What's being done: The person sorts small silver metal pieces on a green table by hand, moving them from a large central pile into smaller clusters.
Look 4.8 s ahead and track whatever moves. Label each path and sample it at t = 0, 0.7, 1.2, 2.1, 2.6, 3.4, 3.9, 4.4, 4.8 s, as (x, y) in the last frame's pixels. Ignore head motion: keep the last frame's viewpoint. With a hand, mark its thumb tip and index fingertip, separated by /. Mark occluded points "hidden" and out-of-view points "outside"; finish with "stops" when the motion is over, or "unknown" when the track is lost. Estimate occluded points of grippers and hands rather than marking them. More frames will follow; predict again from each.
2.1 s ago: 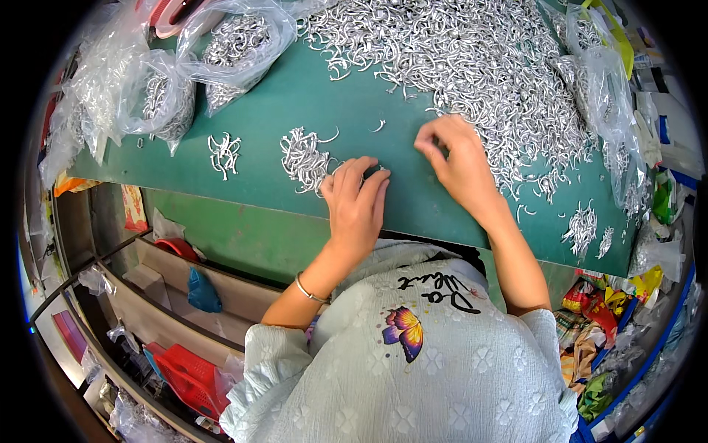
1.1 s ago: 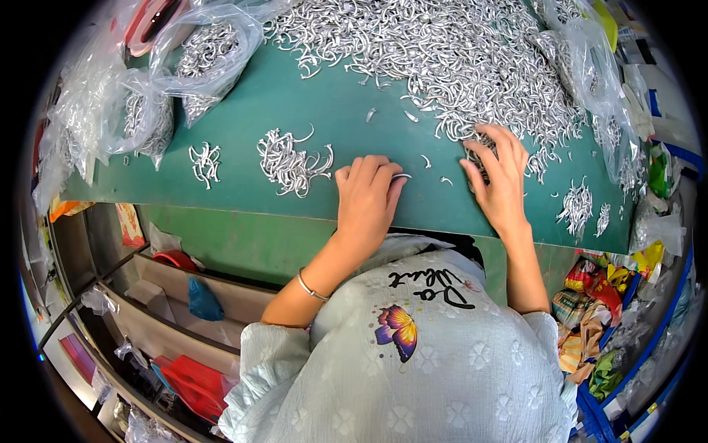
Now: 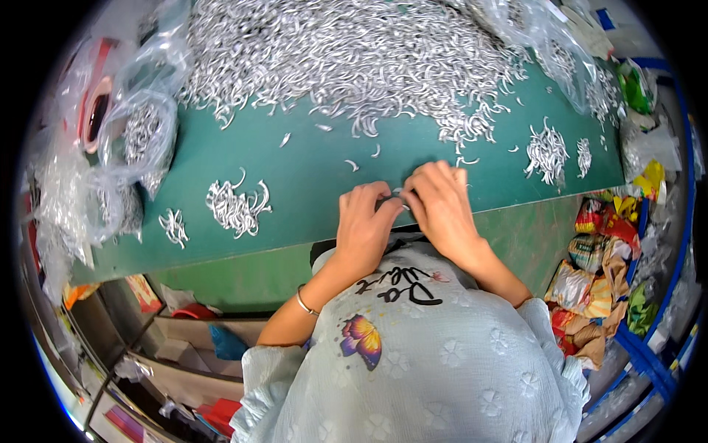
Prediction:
small bunch of curved silver pieces: (397, 196) (417, 203) (417, 197) (414, 203) (412, 204) (410, 205) (409, 199) (396, 197) (385, 195)
left hand: (397, 211)/(398, 199) (410, 208)/(421, 190) (415, 207)/(424, 193) (403, 219)/(413, 199) (395, 216)/(404, 198) (402, 215)/(409, 199) (401, 217)/(415, 200) (404, 221)/(421, 204) (389, 187)/(395, 169)
right hand: (407, 197)/(410, 192) (423, 196)/(429, 191) (449, 161)/(454, 146) (430, 134)/(431, 117) (341, 168)/(354, 113) (425, 158)/(427, 157) (435, 121)/(435, 116) (422, 135)/(424, 134) (408, 113)/(412, 109)

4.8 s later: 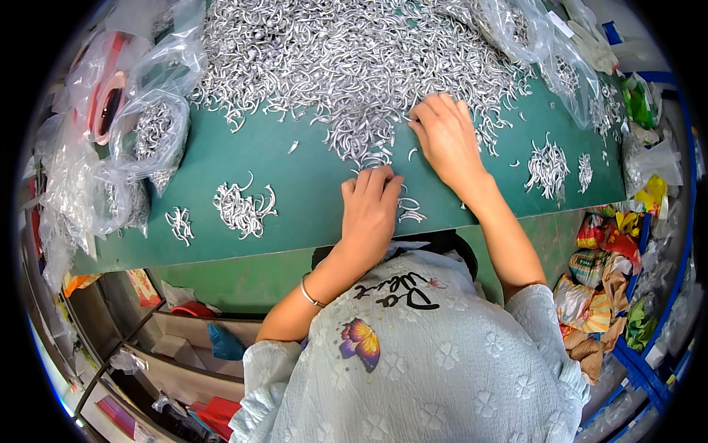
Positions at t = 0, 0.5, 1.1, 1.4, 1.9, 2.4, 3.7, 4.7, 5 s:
small bunch of curved silver pieces: (389, 203) (375, 200) (374, 200) (355, 198) (366, 208) (360, 216) hidden (362, 213) (362, 214)
left hand: (393, 196)/(400, 179) (370, 203)/(372, 191) (370, 209)/(371, 195) (364, 212)/(361, 200) (363, 220)/(363, 208) (352, 225)/(354, 210) unknown
right hand: (414, 125)/(418, 120) (425, 149)/(427, 146) (412, 122)/(417, 119) (362, 194)/(364, 192) (375, 120)/(377, 112) (397, 131)/(393, 115) (412, 188)/(415, 182) (383, 188)/(387, 183) (399, 168)/(399, 160)

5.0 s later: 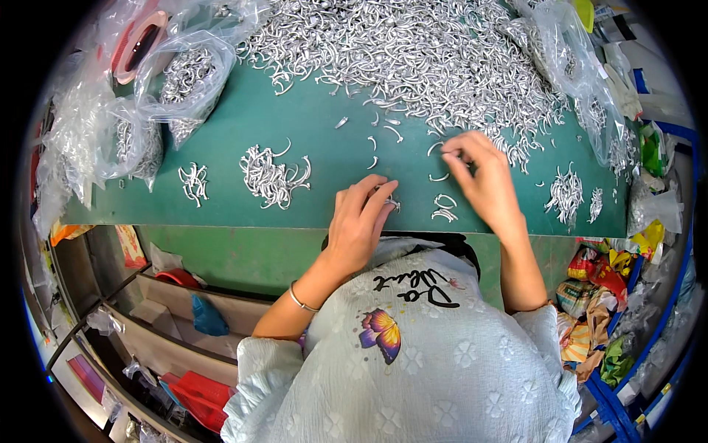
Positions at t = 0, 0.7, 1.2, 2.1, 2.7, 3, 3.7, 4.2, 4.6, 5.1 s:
left hand: (388, 209)/(394, 183) (385, 210)/(386, 186) (383, 211)/(384, 195) (377, 209)/(376, 194) unknown
right hand: (440, 167)/(442, 158) (446, 156)/(446, 150) (413, 162)/(414, 150) (442, 180)/(443, 173) (437, 126)/(440, 117) (427, 117)/(431, 103) (441, 138)/(441, 130) (440, 153)/(434, 152) (409, 107)/(411, 99) (448, 178)/(449, 170)

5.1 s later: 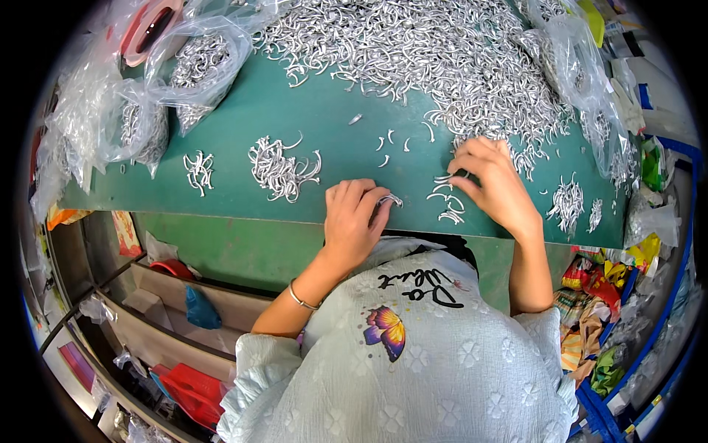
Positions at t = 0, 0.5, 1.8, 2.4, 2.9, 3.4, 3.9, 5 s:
right hand: (455, 181)/(456, 172) (500, 141)/(502, 135) (488, 155)/(491, 150) (468, 173)/(471, 171) (478, 156)/(481, 153) (463, 174)/(462, 155) (506, 149)/(509, 141) (497, 202)/(505, 195)

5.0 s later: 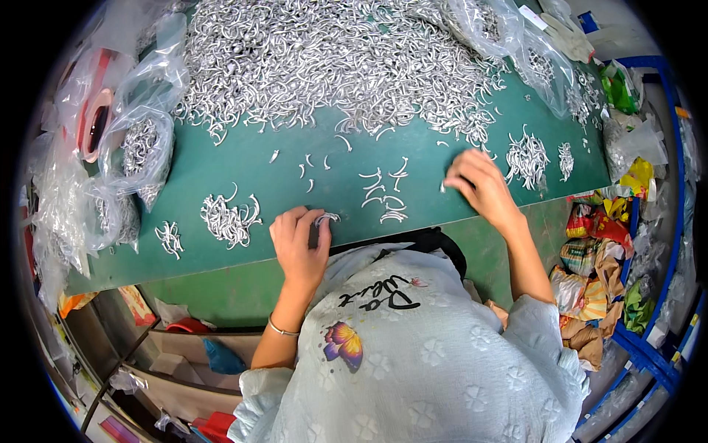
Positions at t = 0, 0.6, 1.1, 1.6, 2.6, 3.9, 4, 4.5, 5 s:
short thick silver metal piece: (274, 155) (274, 155) (274, 155) (274, 155) (274, 155) (274, 155) (274, 155) (274, 155) (327, 162)
right hand: (447, 184)/(453, 174) (411, 136)/(446, 102) (416, 118)/(418, 101) (482, 116)/(487, 112) (330, 195)/(330, 192) (376, 142)/(373, 134) (378, 154)/(374, 142) (362, 145)/(361, 133) (346, 158)/(341, 153)

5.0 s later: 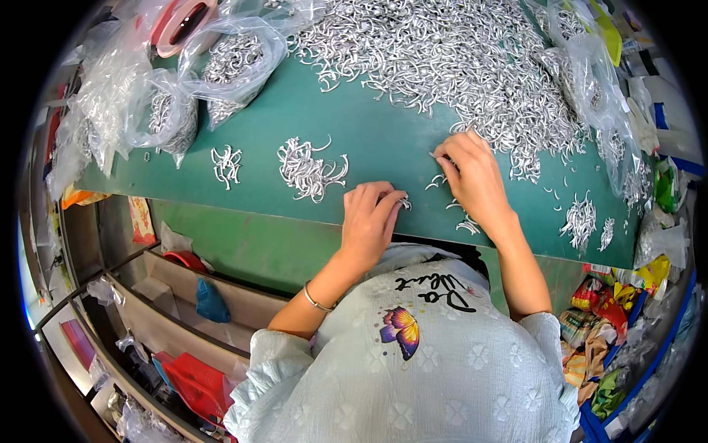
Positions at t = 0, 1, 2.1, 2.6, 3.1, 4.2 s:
medium cluster of silver metal pieces: (309, 169) (309, 169) (309, 169) (302, 163) (240, 138) (240, 144)
small bunch of curved silver pieces: (404, 203) (388, 203) (409, 200) hidden hidden hidden
loose group of curved silver pieces: (458, 208) (458, 208) (458, 208) (458, 208) (458, 208) (372, 135)
short thick silver metal piece: (433, 155) (516, 194) (390, 159) (413, 163) hidden hidden
left hand: (397, 206)/(403, 193) (381, 205)/(388, 194) (407, 209)/(415, 193) (342, 175)/(340, 162) (263, 155)/(259, 136) (309, 164)/(314, 149)
right hand: (443, 158)/(442, 152) (508, 201)/(512, 195) (406, 163)/(403, 155) (430, 168)/(427, 162) (361, 173)/(355, 162) (394, 144)/(394, 125)

